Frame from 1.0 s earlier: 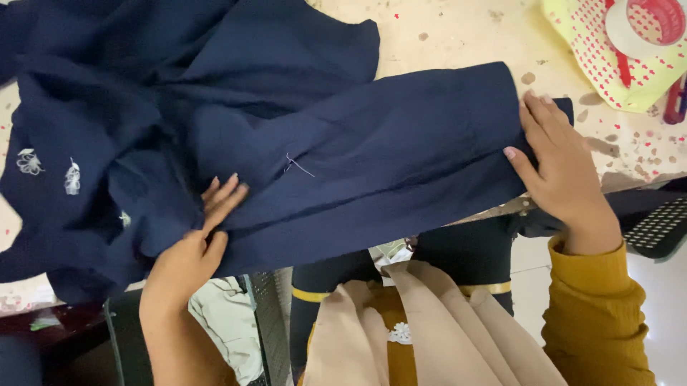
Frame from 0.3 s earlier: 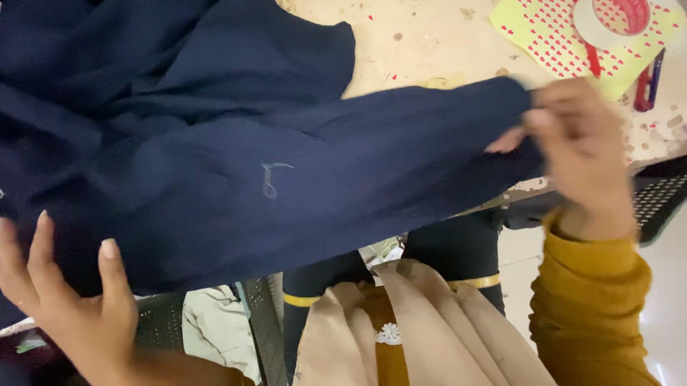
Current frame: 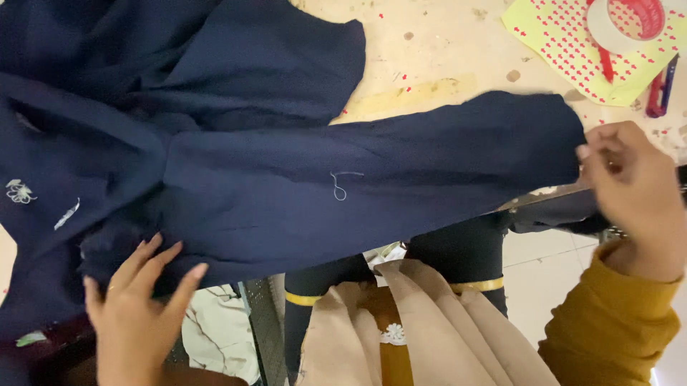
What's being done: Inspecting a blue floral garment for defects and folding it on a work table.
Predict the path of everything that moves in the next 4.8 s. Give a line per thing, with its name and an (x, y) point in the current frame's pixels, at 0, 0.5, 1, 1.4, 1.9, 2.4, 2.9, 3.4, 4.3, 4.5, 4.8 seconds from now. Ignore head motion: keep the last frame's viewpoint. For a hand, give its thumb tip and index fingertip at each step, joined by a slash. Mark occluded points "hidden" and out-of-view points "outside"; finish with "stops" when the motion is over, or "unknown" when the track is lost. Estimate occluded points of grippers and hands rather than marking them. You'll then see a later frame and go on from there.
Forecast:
navy blue garment with white embroidered flowers: (247, 161) (233, 157) (287, 107) (290, 109) (287, 104) (284, 112) (287, 109) (291, 107) (273, 79) (271, 77) (265, 89)
left hand: (198, 273)/(176, 245) (216, 236)/(178, 197) (241, 271)/(190, 246) (230, 297)/(194, 295) (82, 276)/(70, 301) (224, 241)/(198, 250) (182, 291)/(180, 287) (256, 304)/(191, 263) (130, 157)/(95, 163) (188, 211)/(160, 202) (127, 242)/(128, 248)
right hand: (591, 145)/(599, 132) (423, 136)/(418, 112) (380, 73)/(368, 34) (332, 169)/(309, 135) (344, 148)/(318, 119) (268, 215)/(258, 188) (293, 191)/(293, 199) (293, 223)/(276, 210) (274, 102)/(268, 101) (274, 105)/(268, 103) (298, 72)/(292, 65)

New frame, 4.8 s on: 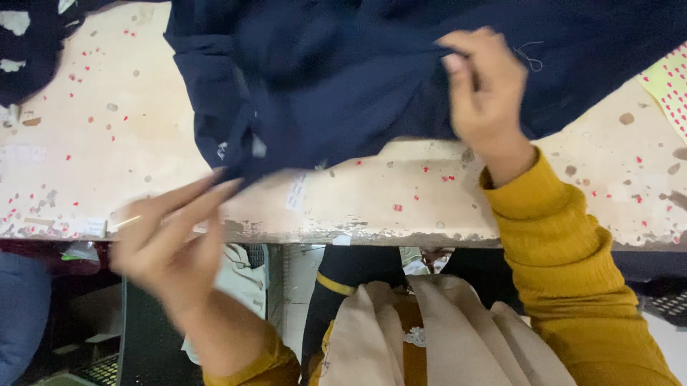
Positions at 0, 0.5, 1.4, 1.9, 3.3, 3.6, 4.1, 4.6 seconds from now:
navy blue garment with white embroidered flowers: (413, 70) (417, 85) (421, 96) (420, 87) (417, 96) (416, 87) (420, 90) (422, 86)
left hand: (232, 185)/(234, 192) (300, 267)/(264, 217) (283, 231)/(281, 219) (273, 231)/(265, 238) (283, 232)/(283, 237) (262, 146)/(262, 141) (260, 222)/(240, 231) (279, 207)/(266, 176)
right hand: (445, 61)/(435, 52) (408, 182)/(390, 171) (401, 180)/(392, 176) (454, 96)/(446, 59) (404, 189)/(397, 190) (372, 106)/(361, 104) (406, 217)/(406, 196) (400, 130)/(391, 129)

